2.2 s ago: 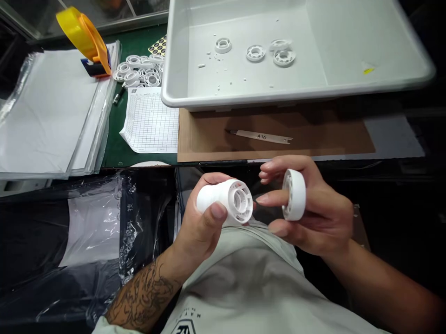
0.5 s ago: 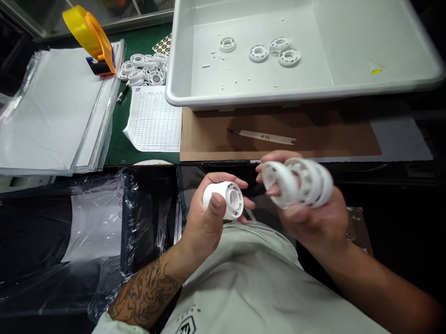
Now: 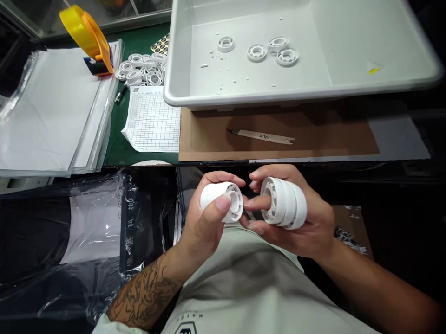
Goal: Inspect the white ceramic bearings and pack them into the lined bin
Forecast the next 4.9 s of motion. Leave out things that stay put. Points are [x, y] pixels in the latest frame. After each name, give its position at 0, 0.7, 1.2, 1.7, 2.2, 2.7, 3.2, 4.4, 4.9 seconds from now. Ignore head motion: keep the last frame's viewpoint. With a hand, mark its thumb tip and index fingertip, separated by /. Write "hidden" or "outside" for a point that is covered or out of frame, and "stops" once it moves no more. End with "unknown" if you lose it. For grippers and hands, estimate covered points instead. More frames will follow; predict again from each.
stack of white bearings: [283, 202] [304, 170] [284, 214] [282, 219] [247, 211] [282, 203] [280, 212] [284, 206] [285, 207]
left hand: [230, 189]/[236, 183] [211, 169]/[234, 183] [221, 186]/[236, 186] [221, 198]/[239, 185] [227, 206]/[236, 183] [200, 183]/[228, 180] [207, 208]/[228, 186] unknown
right hand: [245, 222]/[244, 205] [300, 192]/[284, 177] [242, 228]/[245, 213] [239, 228]/[244, 214] [229, 225]/[238, 211] [241, 225]/[248, 211] [234, 226]/[248, 211] [246, 227]/[257, 209] [242, 228]/[256, 209]

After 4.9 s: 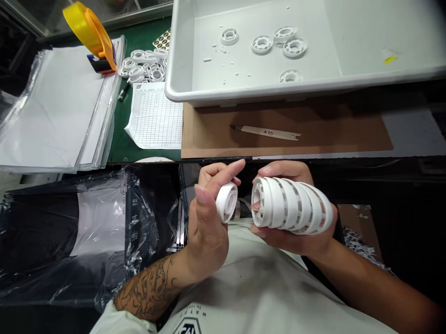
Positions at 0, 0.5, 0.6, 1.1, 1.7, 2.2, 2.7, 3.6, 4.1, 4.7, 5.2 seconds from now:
stack of white bearings: [289, 204] [248, 203] [247, 204] [237, 216] [222, 207] [202, 198] [145, 206] [100, 213] hidden hidden hidden
right hand: [243, 225]/[258, 206] [228, 209]/[236, 203] [228, 211]/[234, 207] [232, 235]/[221, 215] [249, 183]/[220, 201] [207, 186]/[203, 196] [126, 205]/[129, 214] [106, 213]/[130, 213] [212, 202]/[217, 198] [213, 197]/[218, 192] [222, 194]/[227, 188]

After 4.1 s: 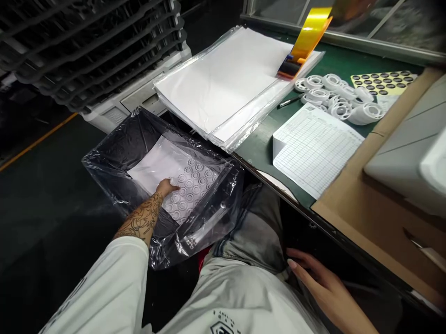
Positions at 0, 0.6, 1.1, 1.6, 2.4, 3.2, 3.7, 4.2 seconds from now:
left hand: [178, 184]/[174, 183] [173, 186]/[169, 184] [169, 193]/[165, 192] [164, 190]/[160, 187] [165, 193]/[161, 190] [166, 189]/[163, 186] [163, 187]/[159, 185] [166, 187]/[163, 185]
right hand: [289, 261]/[283, 253] [293, 257]/[288, 249] [299, 261]/[294, 251] [298, 263]/[293, 253] [297, 262]/[293, 254] [295, 260]/[292, 253] [298, 262]/[295, 254] [298, 262]/[296, 255]

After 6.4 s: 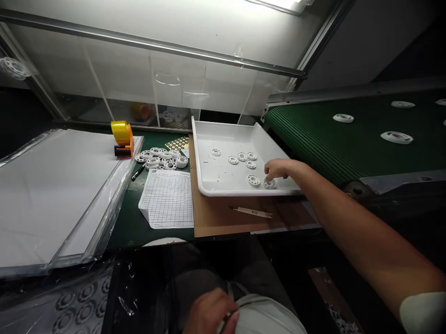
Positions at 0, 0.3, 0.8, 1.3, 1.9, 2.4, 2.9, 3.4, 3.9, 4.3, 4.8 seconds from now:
stack of white bearings: [270, 184] [270, 183] [252, 162] [252, 150] [231, 156] [257, 270] [305, 290] [305, 284] [302, 283] stops
left hand: [235, 309]/[241, 315] [229, 290]/[237, 295] [210, 266]/[217, 266] [205, 262]/[213, 261] [206, 259]/[213, 261] [247, 264]/[251, 260] [327, 307]/[286, 259] [333, 327]/[293, 267] [327, 309]/[296, 268] [332, 317]/[293, 264] [334, 315]/[287, 261]
right hand: [263, 178]/[266, 177] [262, 184]/[268, 183] [248, 165]/[252, 165] [244, 156]/[247, 155] [223, 154]/[227, 155] [246, 298]/[245, 286] [301, 320]/[287, 273] [310, 320]/[284, 245] [298, 309]/[283, 252] [299, 306]/[282, 247] [307, 314]/[281, 247]

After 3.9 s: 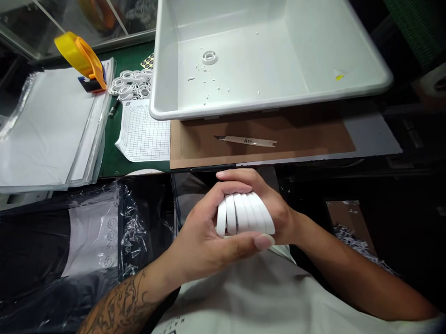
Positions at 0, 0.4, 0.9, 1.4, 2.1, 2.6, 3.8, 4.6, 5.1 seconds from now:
stack of white bearings: [245, 213] [246, 213] [243, 212] [242, 214] [238, 212] [240, 213] [214, 211] [190, 209] [173, 230]
left hand: [268, 239]/[251, 198] [274, 247]/[251, 194] [275, 246]/[245, 191] [269, 242]/[240, 189] [265, 240]/[241, 194] [261, 250]/[242, 197] [227, 222]/[222, 186] [212, 218]/[199, 191] [205, 284]/[190, 198]
right hand: [228, 234]/[222, 180] [230, 232]/[229, 174] [234, 241]/[227, 174] [229, 236]/[225, 174] [253, 254]/[220, 206] [238, 235]/[224, 209] [199, 220]/[198, 204] [196, 210]/[184, 203] [189, 242]/[163, 229]

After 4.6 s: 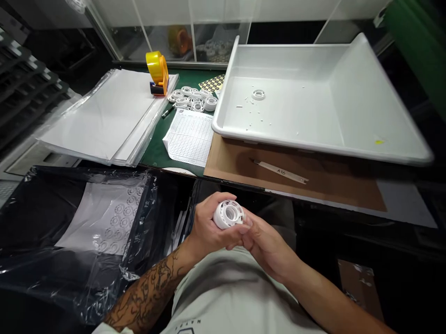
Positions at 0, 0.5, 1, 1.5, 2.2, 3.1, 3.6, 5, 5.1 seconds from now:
stack of white bearings: [229, 215] [232, 226] [236, 228] [222, 216] [226, 226] [226, 223] [231, 229] [234, 224] [232, 222]
small metal craft knife: [280, 172] [280, 172] [280, 172] [266, 165] [252, 224] [251, 223] [257, 250] [256, 221] [283, 220]
single white bearing: hidden [236, 225] [239, 227] [223, 211] [233, 226] [232, 222] [240, 228] [241, 223] [238, 221]
left hand: [252, 229]/[236, 202] [263, 282]/[242, 204] [267, 276]/[245, 207] [231, 219]/[227, 194] [264, 272]/[235, 205] [263, 280]/[233, 202] [276, 286]/[243, 213] [271, 265]/[238, 209] [273, 272]/[234, 202]
right hand: [242, 217]/[219, 208] [248, 241]/[239, 221] [256, 244]/[243, 237] [267, 170]/[260, 156] [251, 224]/[230, 208] [256, 225]/[231, 205] [261, 245]/[228, 224] [255, 221]/[233, 200] [268, 225]/[243, 199]

